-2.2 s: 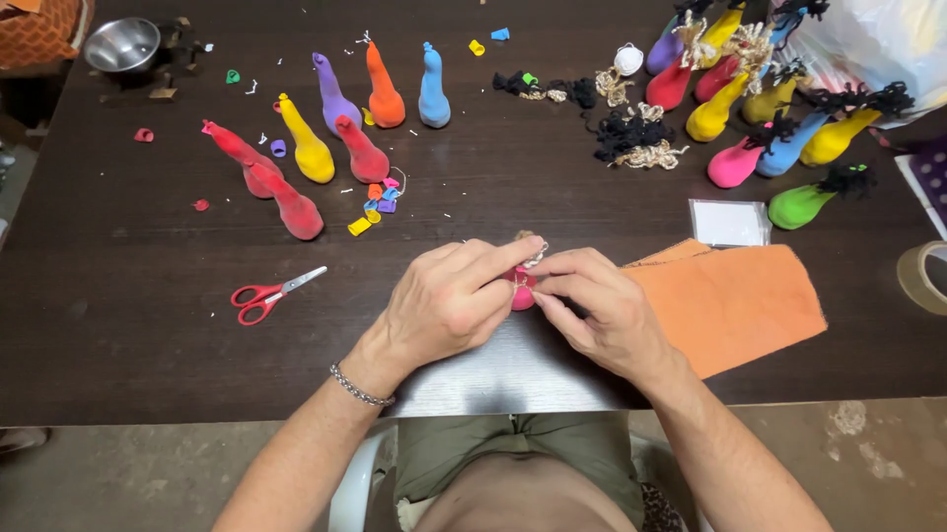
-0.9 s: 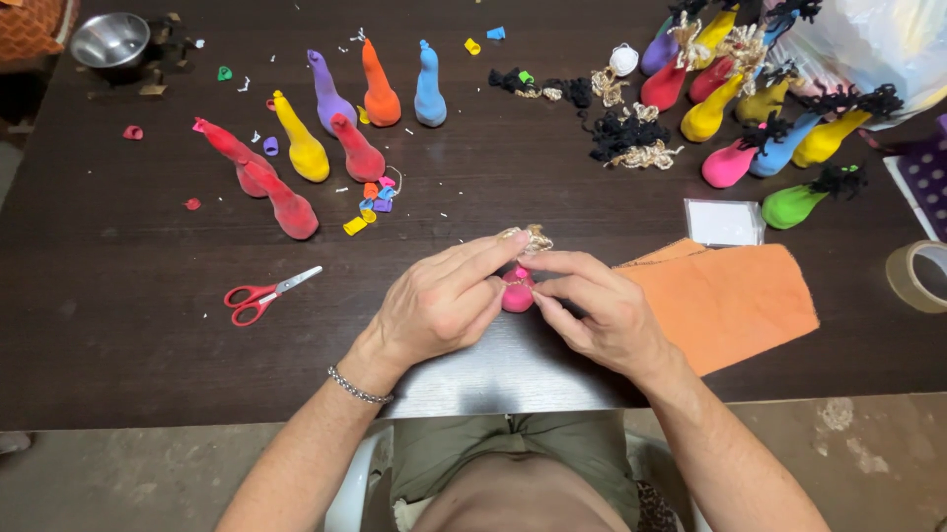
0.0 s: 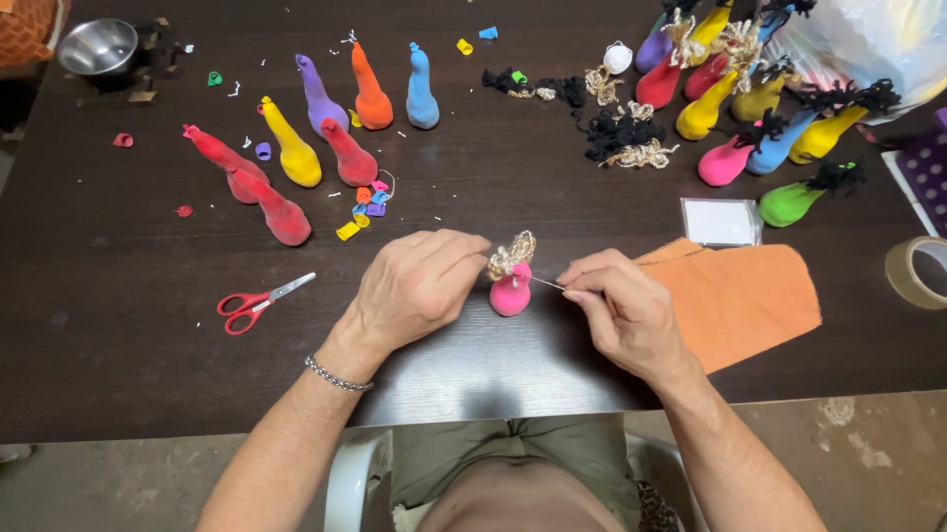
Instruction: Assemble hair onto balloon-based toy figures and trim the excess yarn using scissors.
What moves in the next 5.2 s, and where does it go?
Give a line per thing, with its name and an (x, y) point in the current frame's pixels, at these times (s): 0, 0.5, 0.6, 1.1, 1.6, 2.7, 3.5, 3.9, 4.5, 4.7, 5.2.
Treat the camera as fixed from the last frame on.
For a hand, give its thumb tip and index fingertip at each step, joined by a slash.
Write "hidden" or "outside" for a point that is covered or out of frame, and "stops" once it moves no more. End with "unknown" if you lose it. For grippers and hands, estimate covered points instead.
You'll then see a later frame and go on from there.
left hand: (478, 260)/(476, 267) (447, 252)/(462, 271) (443, 244)/(460, 265) (488, 275)/(487, 288) (482, 306)/(483, 314) (482, 299)/(487, 308) (461, 272)/(458, 289) (496, 329)/(494, 338) (502, 310)/(495, 327) (496, 321)/(498, 322) (514, 309)/(520, 309)
right hand: (569, 286)/(568, 295) (569, 282)/(574, 308) (572, 279)/(576, 306) (501, 333)/(522, 271) (495, 310)/(515, 270) (509, 295)/(513, 283) (552, 277)/(546, 299) (518, 328)/(507, 336) (504, 327)/(492, 324) (520, 321)/(512, 316) (515, 317)/(507, 312)

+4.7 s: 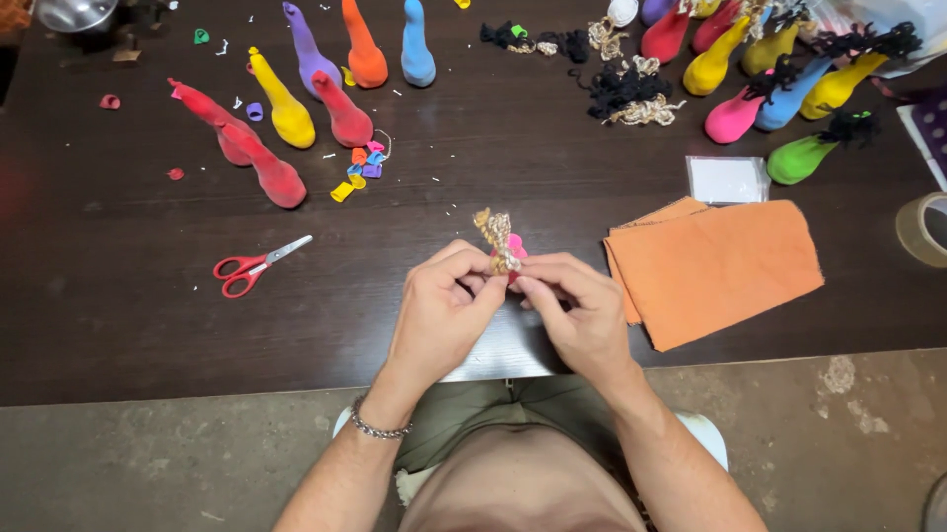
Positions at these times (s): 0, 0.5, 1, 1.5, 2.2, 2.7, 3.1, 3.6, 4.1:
pink balloon figure with beige yarn hair: (512, 250) (506, 241) (484, 224) (505, 205) (501, 221) (506, 246) (510, 246) (502, 262) (500, 263)
left hand: (500, 280)/(502, 281) (519, 265)/(525, 266) (500, 265)/(517, 239) (503, 269)/(520, 243) (514, 264)/(521, 246) (504, 270)/(487, 252) (512, 265)/(515, 202) (508, 232)/(517, 229) (513, 231)/(523, 194)
right hand: (525, 280)/(517, 276) (519, 276)/(511, 272) (513, 262)/(514, 260) (538, 239)/(536, 237) (515, 262)/(518, 260) (516, 262)/(521, 269) (520, 260)/(526, 266) (519, 250)/(522, 250) (522, 241)/(530, 243)

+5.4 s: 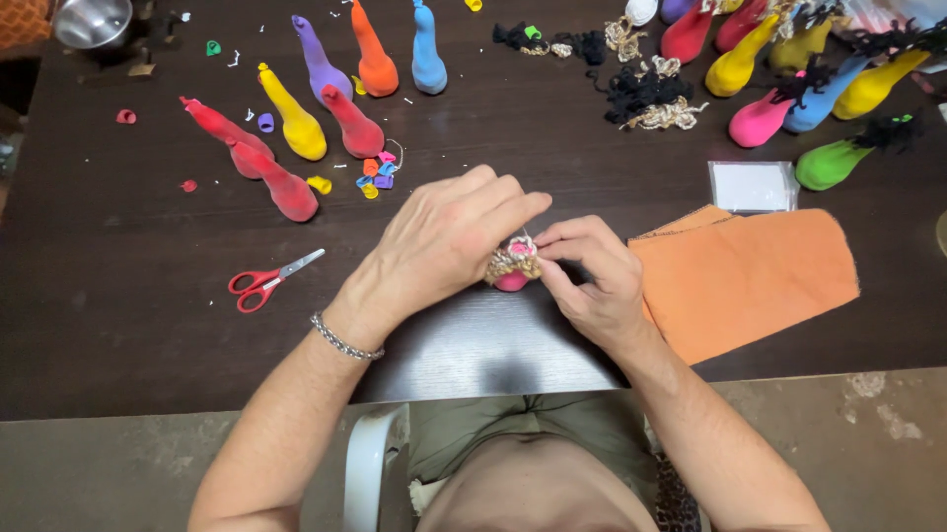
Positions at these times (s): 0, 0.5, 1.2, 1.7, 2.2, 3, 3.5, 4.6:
left hand: (523, 218)/(549, 204) (507, 204)/(524, 210) (531, 263)/(494, 220) (482, 220)/(498, 209) (514, 240)/(525, 240) (519, 250)/(527, 253) (509, 221)/(494, 189) (495, 227)/(490, 242)
right hand: (535, 251)/(540, 253) (536, 261)/(546, 266) (527, 263)/(524, 266) (518, 272)/(518, 271) (523, 265)/(526, 241) (519, 251)/(522, 239) (521, 248)/(519, 244) (547, 247)/(547, 260)

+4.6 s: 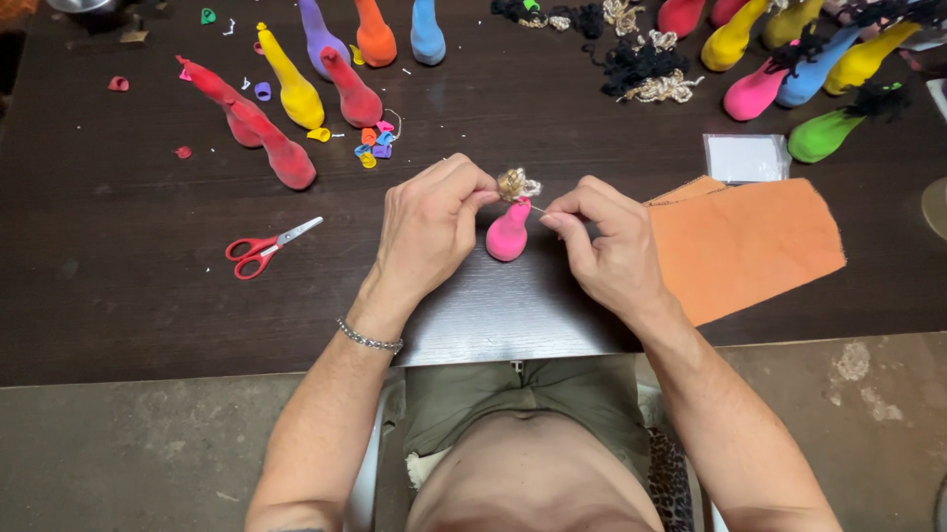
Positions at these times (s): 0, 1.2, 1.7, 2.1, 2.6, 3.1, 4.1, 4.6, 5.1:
left hand: (495, 185)/(490, 202) (512, 187)/(506, 206) (506, 186)/(498, 205) (512, 184)/(518, 200) (497, 172)/(503, 199) (495, 188)/(505, 190) (507, 200)/(512, 184) (528, 194)/(547, 174) (491, 204)/(477, 150)
right hand: (547, 207)/(546, 221) (556, 191)/(555, 206) (560, 201)/(559, 215) (492, 251)/(502, 215) (491, 250)/(494, 222) (485, 255)/(499, 221) (520, 235)/(500, 217) (524, 210)/(542, 172) (548, 193)/(548, 196)

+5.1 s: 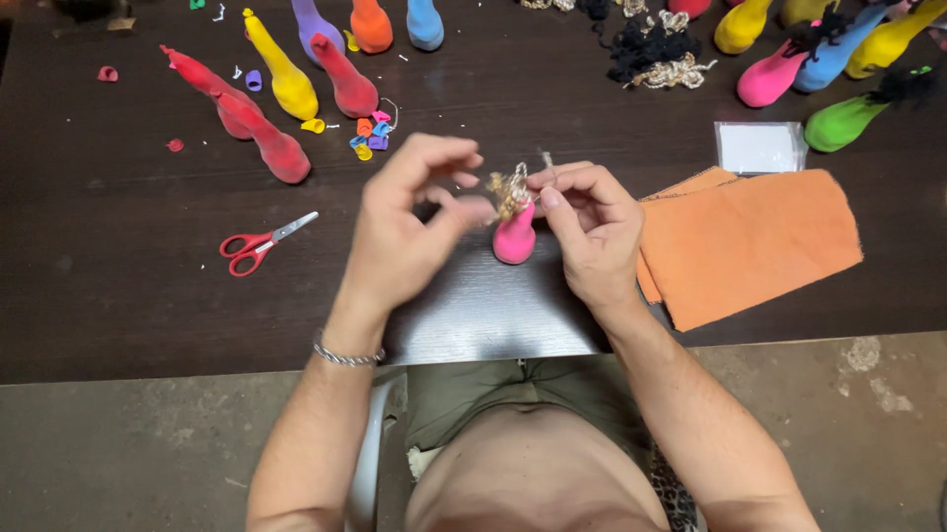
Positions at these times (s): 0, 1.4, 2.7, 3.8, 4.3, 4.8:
pink balloon figure with beige yarn hair: (515, 231) (507, 234) (527, 217) (536, 226) (455, 250) (455, 250)
red-handled scissors: (263, 242) (263, 242) (263, 242) (263, 242) (287, 232) (277, 291)
left hand: (490, 200)/(475, 143) (501, 177)/(502, 173) (504, 157)/(492, 173) (499, 170)/(499, 182) (293, 244)/(263, 216) (280, 283)/(283, 293)
right hand: (551, 187)/(550, 190) (534, 151)/(528, 154) (555, 148)/(546, 155) (562, 157)/(560, 163) (559, 258)/(571, 236) (513, 340)/(503, 315)

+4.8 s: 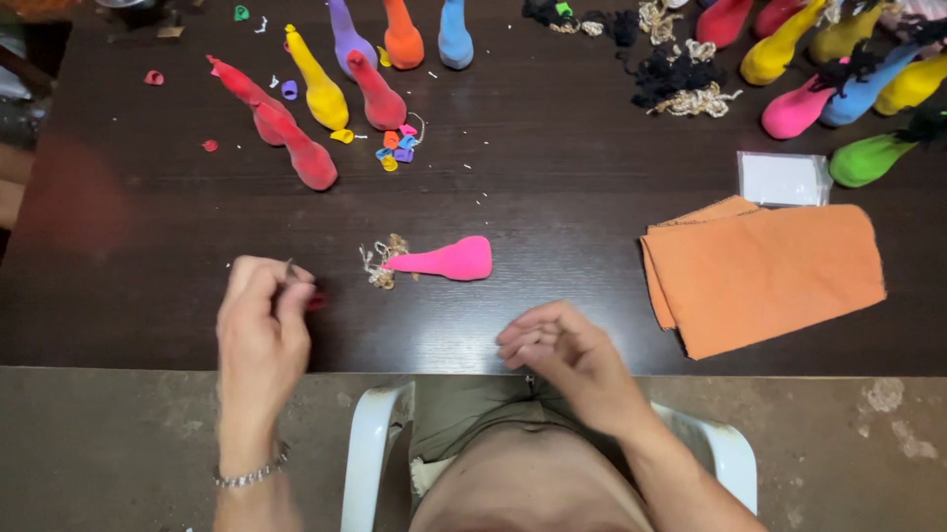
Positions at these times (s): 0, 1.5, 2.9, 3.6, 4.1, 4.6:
pink balloon figure with beige yarn hair: (448, 260) (520, 125) (566, 156) (562, 160) (528, 142) (521, 142)
red-handled scissors: (300, 288) (633, 163) (627, 167) (633, 169) (609, 190) (596, 203)
left hand: (303, 281)/(305, 291) (564, 162)/(541, 166) (586, 184)/(591, 146) (574, 179)/(583, 145) (548, 160)/(534, 158) (546, 156)/(535, 152)
right hand: (526, 352)/(517, 326) (640, 212)/(593, 190) (659, 204)/(587, 195) (667, 200)/(594, 201) (654, 225)/(579, 225) (610, 236)/(568, 230)

